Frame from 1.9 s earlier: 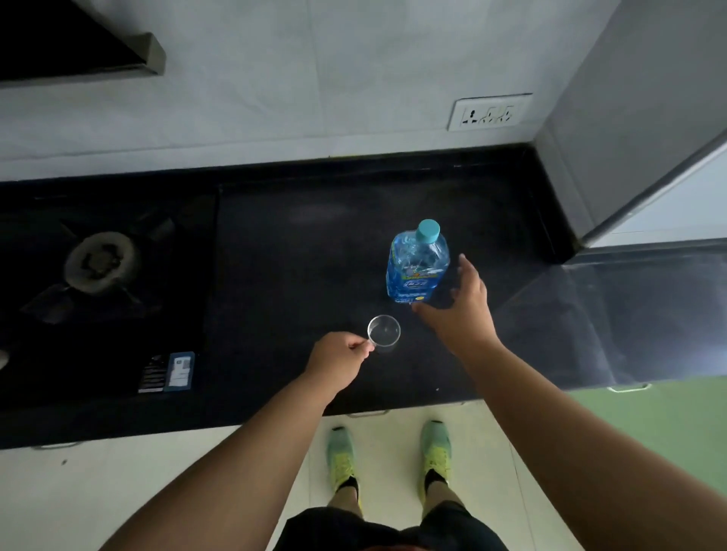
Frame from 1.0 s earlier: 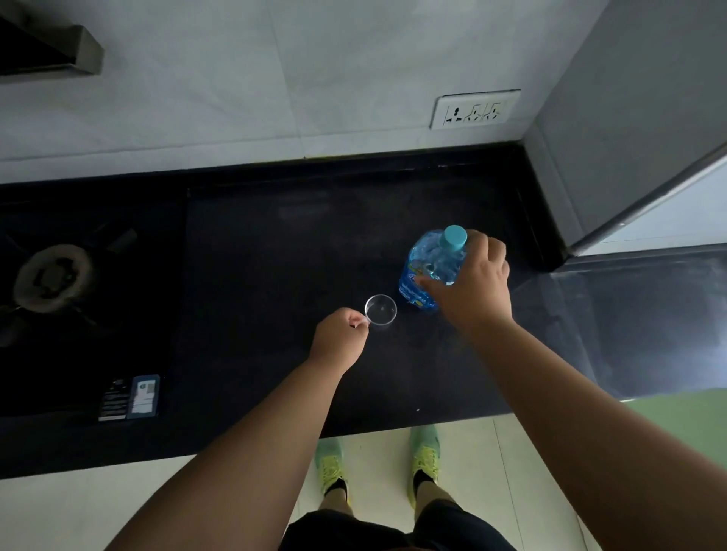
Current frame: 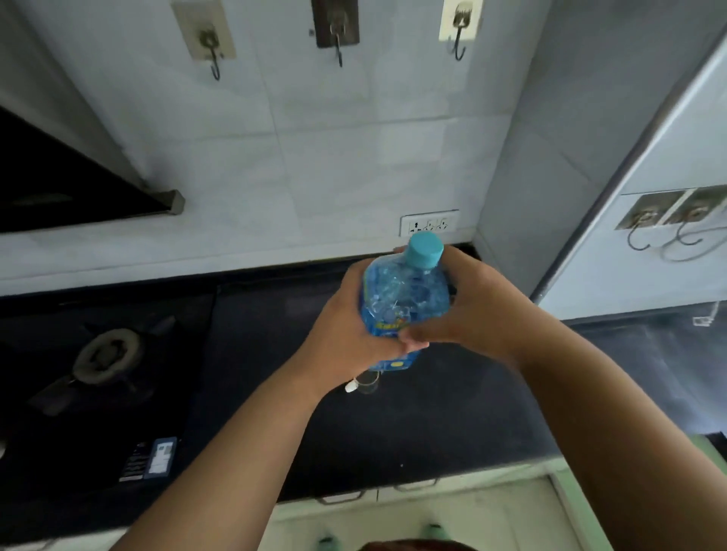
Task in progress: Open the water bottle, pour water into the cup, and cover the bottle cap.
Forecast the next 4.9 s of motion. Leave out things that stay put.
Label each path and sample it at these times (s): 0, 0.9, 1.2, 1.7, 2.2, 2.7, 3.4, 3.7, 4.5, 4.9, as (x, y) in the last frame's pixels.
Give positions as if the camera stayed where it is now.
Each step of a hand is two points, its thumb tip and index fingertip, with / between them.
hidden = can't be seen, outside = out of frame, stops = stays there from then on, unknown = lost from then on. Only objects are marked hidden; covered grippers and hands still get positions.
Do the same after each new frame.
blue-labeled plastic water bottle: (403, 304) (344, 325) (342, 321) (330, 324) (318, 318) (316, 308) (313, 313) (318, 314) (357, 324) (415, 349)
light blue bottle cap: (425, 249) (411, 248) (404, 248) (389, 247) (365, 249) (363, 241) (343, 242) (359, 249) (428, 275) (463, 331)
left hand: (421, 346)/(394, 266) (379, 371)/(332, 285) (378, 368)/(328, 275) (365, 364)/(327, 277) (347, 357)/(317, 275) (346, 341)/(311, 270) (339, 340)/(303, 272) (342, 345)/(311, 274) (378, 358)/(346, 294) (439, 371)/(404, 313)
right hand: (410, 341)/(404, 263) (392, 212)/(428, 265) (367, 226)/(426, 263) (352, 232)/(403, 261) (345, 255)/(370, 248) (335, 234)/(369, 242) (325, 255)/(352, 230) (339, 249)/(354, 245) (424, 290)/(435, 269) (453, 332)/(458, 314)

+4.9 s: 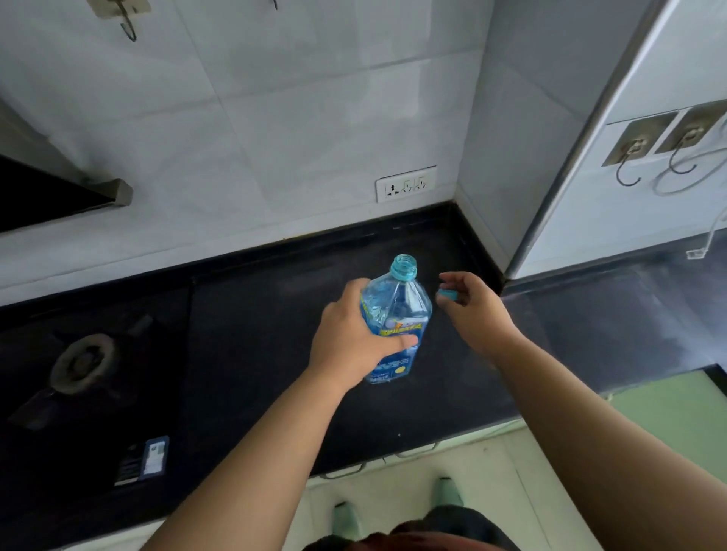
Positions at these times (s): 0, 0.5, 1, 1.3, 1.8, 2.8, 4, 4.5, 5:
blue-labeled plastic water bottle: (395, 322) (416, 336) (415, 331) (411, 333) (408, 332) (427, 294) (458, 253) (451, 254) (448, 259)
light blue bottle cap: (448, 295) (460, 332) (448, 339) (438, 338) stops
small clear glass cup with handle: (353, 352) (353, 352) (353, 352) (353, 352) (354, 352) (351, 303) (334, 300) (318, 298) (315, 298)
left hand: (421, 342)/(380, 285) (424, 355)/(399, 310) (418, 351)/(398, 307) (394, 361)/(378, 292) (342, 364)/(339, 360) (329, 315)/(335, 341) (298, 304)/(293, 344) (283, 301)/(279, 343) (281, 303)/(276, 343)
right hand: (438, 297)/(441, 277) (455, 337)/(453, 322) (448, 350)/(441, 331) (425, 357)/(427, 315) (401, 359)/(415, 309) (406, 323)/(439, 263) (446, 283)/(436, 205) (439, 283)/(431, 204) (435, 287)/(431, 212)

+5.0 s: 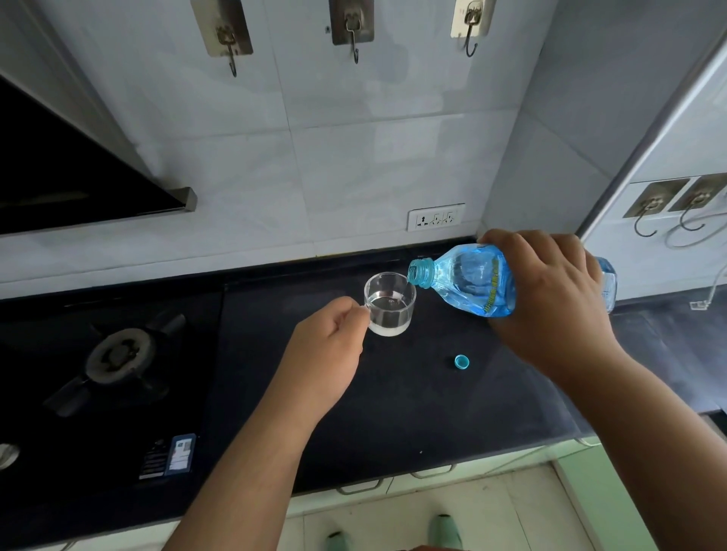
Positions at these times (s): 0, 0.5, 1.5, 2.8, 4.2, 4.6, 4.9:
blue-labeled plastic water bottle: (503, 281) (504, 278) (499, 270) (488, 279) (419, 359) stops
small clear glass cup with handle: (390, 303) (390, 296) (385, 289) (374, 286) (366, 364) stops
left hand: (361, 305)/(351, 340) (362, 297)/(351, 330) (358, 288)/(347, 321) (351, 286)/(337, 315) (353, 374)/(361, 385) (355, 369)/(358, 375) (374, 389)/(367, 365)
right hand: (488, 305)/(492, 240) (490, 302)/(493, 237) (488, 294)/(485, 232) (471, 302)/(476, 242) (404, 378)/(429, 337) (408, 384)/(432, 341) (410, 385)/(433, 344)

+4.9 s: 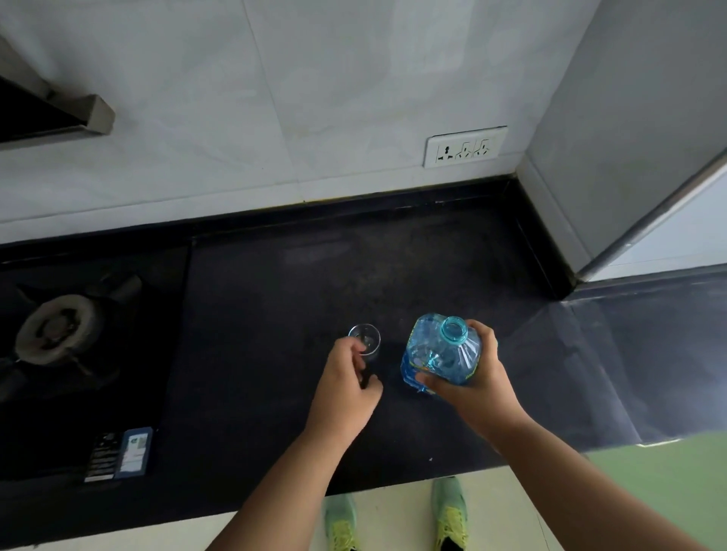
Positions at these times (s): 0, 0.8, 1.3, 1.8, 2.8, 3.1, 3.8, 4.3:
blue-labeled plastic water bottle: (440, 354) (431, 363) (430, 362) (437, 367) (332, 350) (274, 396) (181, 508) (211, 516)
light blue bottle cap: (493, 350) (493, 350) (492, 369) (542, 325) hidden hidden hidden hidden
left hand: (373, 381)/(364, 351) (434, 394)/(408, 331) (435, 397)/(410, 336) (454, 411)/(430, 357) (398, 421)/(297, 282) (339, 477)/(239, 329) outside/(111, 436) outside/(170, 442)
right hand: (420, 384)/(456, 331) (484, 354)/(478, 319) (481, 377)/(485, 362) (506, 326)/(501, 295) (473, 319)/(443, 224) (388, 189)/(520, 346) unknown

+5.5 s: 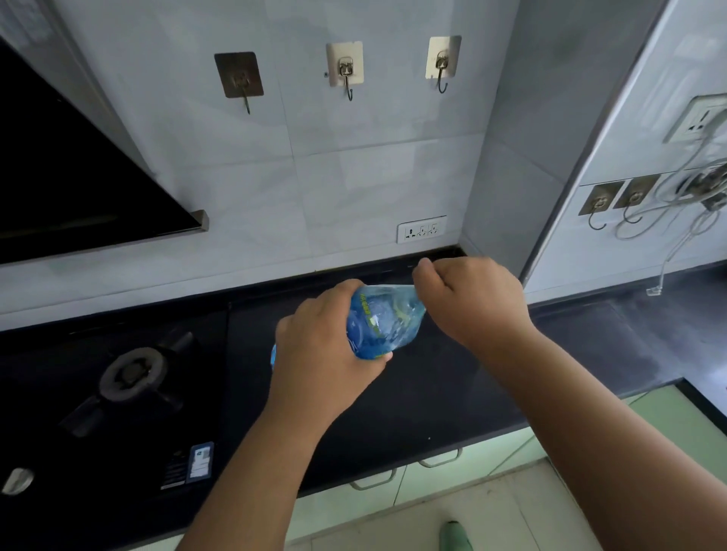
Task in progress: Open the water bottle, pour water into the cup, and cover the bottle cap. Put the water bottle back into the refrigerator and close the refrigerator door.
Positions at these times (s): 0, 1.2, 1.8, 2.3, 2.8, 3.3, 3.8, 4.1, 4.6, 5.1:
blue-labeled plastic water bottle: (369, 324) (368, 262) (348, 362) outside hidden hidden hidden hidden hidden hidden
light blue bottle cap: hidden (344, 167) (284, 294) outside hidden hidden hidden hidden hidden hidden
left hand: (393, 356)/(369, 294) (399, 276)/(344, 220) (394, 370)/(306, 333) outside unknown
right hand: (427, 258)/(450, 300) (391, 331)/(368, 280) (397, 410)/(346, 365) outside unknown

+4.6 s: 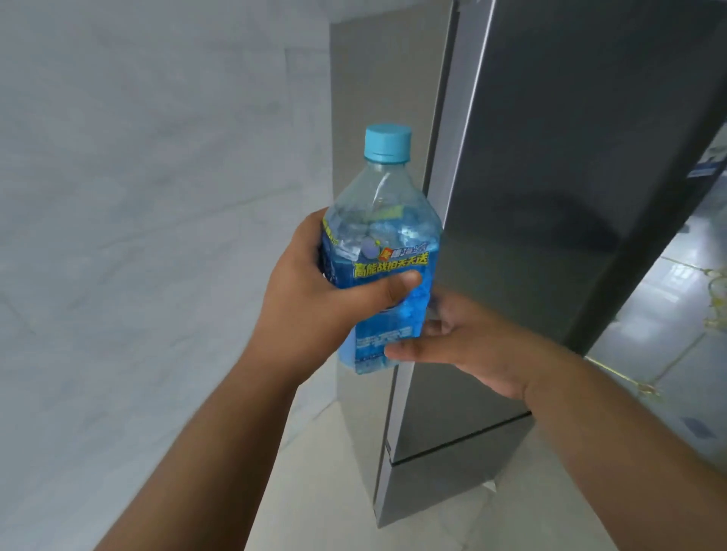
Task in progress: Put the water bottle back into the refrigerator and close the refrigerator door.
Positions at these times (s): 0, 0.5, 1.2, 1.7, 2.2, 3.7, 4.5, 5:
blue-labeled plastic water bottle: (381, 259) (380, 220) (384, 261) (553, 328) outside (503, 354) (437, 328) (418, 306)
light blue bottle cap: (387, 143) (393, 102) (412, 172) (614, 247) outside (442, 336) hidden hidden
gray upper refrigerator door: (545, 216) (551, 224) (569, 266) (664, 335) (723, 329) stops
left hand: (409, 280)/(367, 226) (410, 228)/(367, 182) (418, 282)/(380, 226) (585, 369)/(551, 289) outside (484, 349)/(472, 332) (425, 330)/(405, 318) (410, 321)/(405, 321)
right hand: (387, 356)/(374, 297) (429, 283)/(429, 277) (455, 326)/(465, 316) (687, 426)/(690, 394) outside (530, 357)/(530, 349) (454, 325)/(454, 321) (442, 310)/(435, 296)

